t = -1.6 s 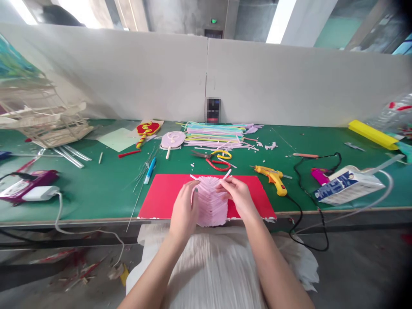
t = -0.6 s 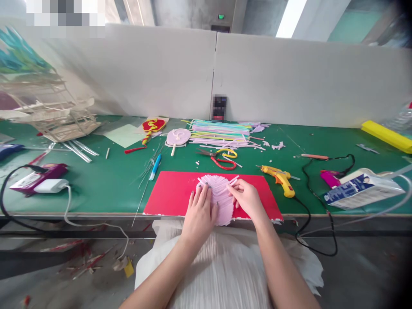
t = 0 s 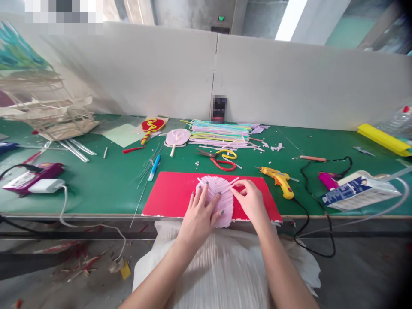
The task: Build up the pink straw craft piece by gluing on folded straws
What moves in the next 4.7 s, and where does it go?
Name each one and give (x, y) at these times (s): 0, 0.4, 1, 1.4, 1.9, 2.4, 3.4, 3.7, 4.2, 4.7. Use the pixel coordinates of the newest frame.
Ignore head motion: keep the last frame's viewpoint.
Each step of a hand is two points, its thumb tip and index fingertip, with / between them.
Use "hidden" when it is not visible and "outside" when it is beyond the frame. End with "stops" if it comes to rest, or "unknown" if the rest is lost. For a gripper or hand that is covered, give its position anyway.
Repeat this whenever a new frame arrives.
left hand: (219, 210)/(219, 195) (219, 214)/(220, 196) (218, 215)/(220, 196) (218, 214)/(219, 195) (218, 214)/(218, 196) (194, 192)/(195, 179) (196, 193)/(196, 179) (197, 183)/(201, 181) (196, 182)/(201, 180) (214, 210)/(213, 193)
right hand: (232, 187)/(235, 186) (232, 195)/(227, 187) (231, 200)/(225, 189) (231, 203)/(224, 189) (230, 205)/(224, 188) (228, 207)/(222, 189) (227, 210)/(216, 196) stops

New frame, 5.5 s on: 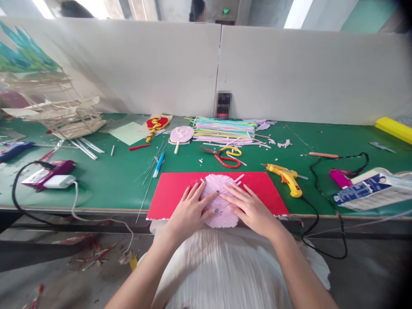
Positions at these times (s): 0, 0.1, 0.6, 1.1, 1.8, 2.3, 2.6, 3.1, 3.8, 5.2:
yellow hot glue gun: (286, 176) (286, 176) (286, 176) (286, 176) (288, 177) (286, 175) (291, 173) (270, 182) (253, 187) (254, 187)
left hand: (214, 210)/(217, 193) (214, 210)/(217, 193) (214, 210)/(217, 193) (215, 210)/(217, 193) (208, 192)/(213, 188) (218, 192)/(221, 194) (219, 191)/(222, 193) (215, 194)/(219, 181) (220, 200)/(219, 184) (220, 200)/(220, 184)
right hand: (231, 207)/(219, 195) (231, 207)/(219, 195) (230, 207)/(219, 195) (230, 207)/(219, 195) (295, 176)/(293, 175) (278, 178)/(290, 181) (288, 175)/(294, 183) (267, 195)/(277, 184) (257, 199)/(259, 190) (259, 199)/(261, 191)

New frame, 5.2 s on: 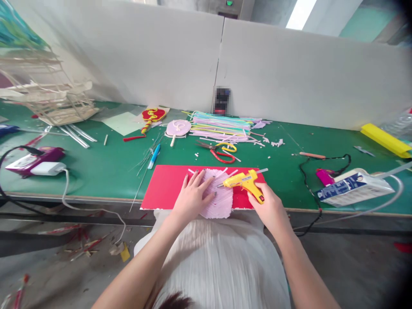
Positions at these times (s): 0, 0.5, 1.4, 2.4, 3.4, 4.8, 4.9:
yellow hot glue gun: (246, 181) (249, 181) (255, 180) (277, 178) (280, 179) stops
right hand: (250, 193)/(252, 186) (253, 193)/(256, 186) (259, 192)/(262, 185) (274, 180)/(283, 179) (230, 176)/(228, 179) (235, 177)/(234, 179) (235, 177)/(233, 179)

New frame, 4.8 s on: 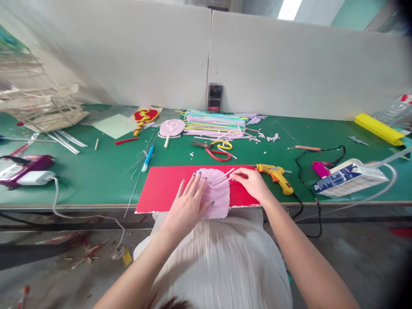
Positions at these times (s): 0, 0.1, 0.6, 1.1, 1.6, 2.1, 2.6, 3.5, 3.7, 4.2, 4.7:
left hand: (209, 200)/(208, 181) (208, 202)/(206, 183) (209, 198)/(207, 178) (210, 200)/(209, 183) (210, 201)/(210, 185) (210, 202)/(213, 187) stops
right hand: (231, 175)/(230, 177) (231, 175)/(229, 177) (228, 174)/(227, 175) (229, 176)/(227, 178) (229, 176)/(228, 178) (229, 175)/(227, 177) (228, 175)/(229, 177) (230, 196)/(225, 181) (230, 194)/(227, 179) (230, 195)/(225, 182) (231, 195)/(224, 183)

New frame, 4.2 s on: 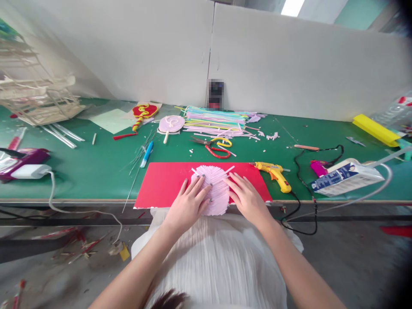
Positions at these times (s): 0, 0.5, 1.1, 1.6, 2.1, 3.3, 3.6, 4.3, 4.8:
left hand: (208, 199)/(211, 187) (208, 199)/(211, 187) (208, 199)/(211, 187) (208, 199)/(211, 188) (208, 199)/(211, 187) (208, 199)/(210, 186) (208, 198)/(209, 183) (207, 198)/(208, 181) (211, 171)/(210, 164)
right hand: (229, 192)/(224, 179) (229, 192)/(223, 180) (229, 192)/(223, 181) (231, 192)/(225, 176) (223, 199)/(218, 182) (224, 199)/(218, 183) (223, 199)/(218, 183) (223, 198)/(222, 179) (238, 186)/(233, 175)

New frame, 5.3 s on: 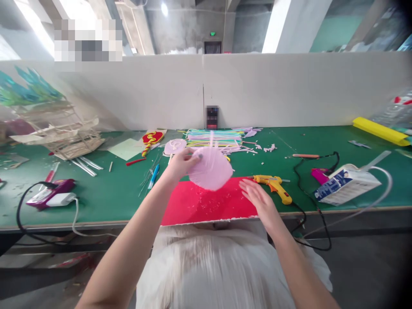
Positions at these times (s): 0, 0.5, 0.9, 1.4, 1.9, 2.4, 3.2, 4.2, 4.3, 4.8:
pink leaf-shaped straw craft piece: (210, 168) (206, 183) (208, 192) (208, 192) (211, 193) (207, 192) (211, 191) stops
yellow hot glue gun: (274, 185) (274, 185) (274, 185) (266, 180) (272, 182) (271, 178) (247, 185) (233, 185) stops
left hand: (203, 158)/(199, 158) (197, 194)/(195, 194) (196, 210)/(199, 213) (207, 201)/(215, 200) (217, 192)/(218, 191) (228, 199)/(228, 202) (220, 189)/(223, 190) (212, 183)/(214, 184) stops
right hand: (248, 188)/(242, 181) (217, 180)/(223, 166) (217, 185)/(217, 169) (263, 174)/(266, 181) (269, 188)/(279, 188) (268, 185)/(277, 183) (247, 195)/(256, 189) (239, 194)/(241, 189) (240, 195)/(241, 190) (242, 196)/(243, 190)

